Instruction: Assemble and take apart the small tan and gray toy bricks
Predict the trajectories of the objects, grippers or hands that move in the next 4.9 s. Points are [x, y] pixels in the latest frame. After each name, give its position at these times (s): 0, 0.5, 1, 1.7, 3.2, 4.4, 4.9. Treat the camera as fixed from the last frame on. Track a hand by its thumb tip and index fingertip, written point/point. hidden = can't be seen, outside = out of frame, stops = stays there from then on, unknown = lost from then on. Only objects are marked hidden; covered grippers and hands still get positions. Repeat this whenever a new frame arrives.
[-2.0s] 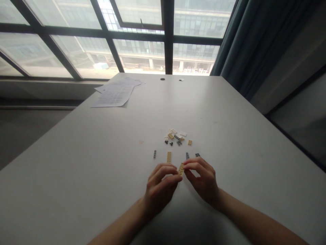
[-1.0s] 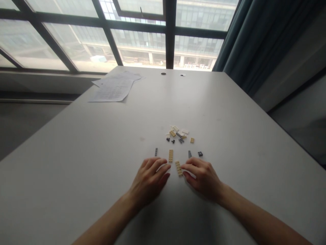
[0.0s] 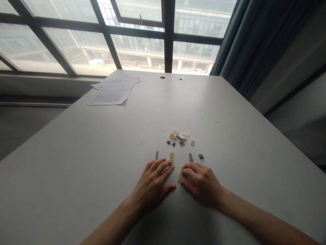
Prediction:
tan studded plate: [181, 175] [175, 158] stops
tan studded plate: [173, 136] [173, 136] [173, 136] [173, 136] [188, 164] [186, 173] [186, 170]
left hand: [175, 185]/[176, 168] [178, 189]/[178, 168] [178, 188]/[178, 169] [170, 170]/[171, 161] [183, 166]/[186, 163] [185, 176]/[189, 170] [186, 174]/[187, 166]
right hand: [184, 180]/[182, 174] [177, 164]/[175, 162] [177, 164]/[174, 161] [203, 160]/[201, 157] [189, 168]/[189, 161] [187, 174]/[185, 169] [190, 167]/[186, 169]

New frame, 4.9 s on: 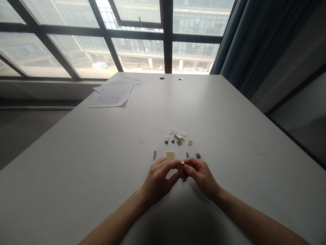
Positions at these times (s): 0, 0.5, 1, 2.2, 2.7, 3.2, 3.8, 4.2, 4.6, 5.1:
tan studded plate: [181, 169] [178, 176] [172, 176] [167, 175] stops
long gray brick strip: [177, 137] [177, 137] [177, 137] [177, 137] [176, 138] [174, 146] [171, 173] [173, 172] stops
left hand: [181, 173]/[182, 165] [176, 176]/[178, 180] [175, 184]/[171, 181] [167, 178]/[168, 176] stops
right hand: [184, 166]/[181, 168] [177, 180]/[178, 172] [174, 181]/[173, 176] [184, 137]/[176, 130] [182, 137]/[172, 135] [178, 150]/[173, 144] [173, 179]/[169, 169] [176, 177]/[170, 167] [180, 177]/[171, 170] [175, 176]/[172, 168]

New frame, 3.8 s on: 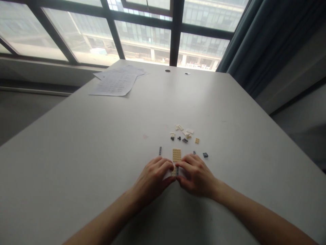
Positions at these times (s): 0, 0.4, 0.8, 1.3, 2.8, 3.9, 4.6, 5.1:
right hand: [178, 177]/[175, 166] [182, 175]/[177, 165] [187, 175]/[179, 168] [182, 174]/[179, 165] [176, 179]/[176, 165] [181, 176]/[176, 167] stops

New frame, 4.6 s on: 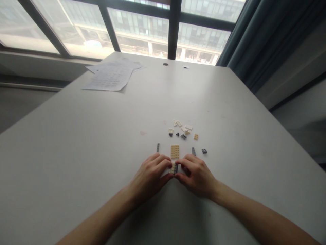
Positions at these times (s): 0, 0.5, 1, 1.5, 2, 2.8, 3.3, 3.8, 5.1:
right hand: [177, 174]/[175, 165] [178, 174]/[174, 163] [178, 173]/[174, 163] [177, 174]/[174, 162] [177, 174]/[174, 163] [177, 173]/[174, 163] [177, 173]/[174, 163] [186, 157]/[184, 153] [181, 135]/[180, 135]

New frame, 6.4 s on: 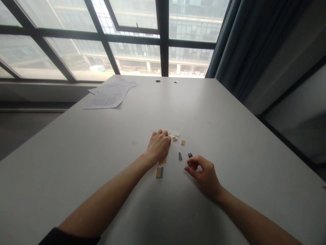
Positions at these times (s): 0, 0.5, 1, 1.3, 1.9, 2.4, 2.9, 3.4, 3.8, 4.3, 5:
small gray brick: [189, 165] [184, 166] [185, 163] [186, 164] [185, 167] [184, 173] [182, 172] [183, 170] [183, 171] [182, 172] [180, 174]
small gray brick: hidden [169, 158] [152, 153] [149, 155] [151, 159] [154, 163] [153, 158] [152, 163] [156, 162] [163, 166] [172, 178]
left hand: [171, 142]/[170, 145] [165, 158]/[167, 157] [151, 156]/[149, 152] [152, 156]/[151, 149] [150, 156]/[150, 160] [156, 160]/[150, 162] [151, 158]/[153, 157] [149, 156]/[155, 167] [156, 160]/[156, 162] [162, 166]/[162, 164] [170, 178]/[171, 179]
right hand: [186, 167]/[188, 164] [184, 168]/[184, 165] [189, 163]/[184, 162] [186, 167]/[185, 162] [187, 168]/[184, 164] [181, 175]/[184, 170] [182, 175]/[181, 170] [185, 172]/[180, 168] [183, 174]/[179, 170] [182, 175]/[179, 170] [181, 177]/[177, 172]

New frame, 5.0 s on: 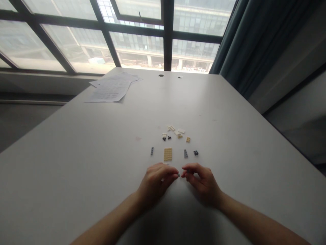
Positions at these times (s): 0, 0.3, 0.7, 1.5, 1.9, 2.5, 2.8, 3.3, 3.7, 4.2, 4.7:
small gray brick: [186, 171] [186, 172] [185, 171] [186, 171] [185, 172] [184, 177] [184, 176] [184, 173] [183, 173] [179, 172] [179, 170]
left hand: [177, 175]/[178, 176] [179, 181]/[180, 183] [180, 181]/[178, 182] [174, 177]/[179, 170] [176, 179]/[181, 171] [172, 178]/[179, 171] [176, 179]/[181, 171] [176, 175]/[178, 170] stops
right hand: [187, 174]/[183, 170] [186, 176]/[183, 171] [187, 172]/[185, 169] [188, 173]/[186, 170] [186, 174]/[182, 169] [187, 178]/[183, 173] [187, 177]/[185, 177] [182, 174]/[186, 173] [190, 176]/[181, 174] stops

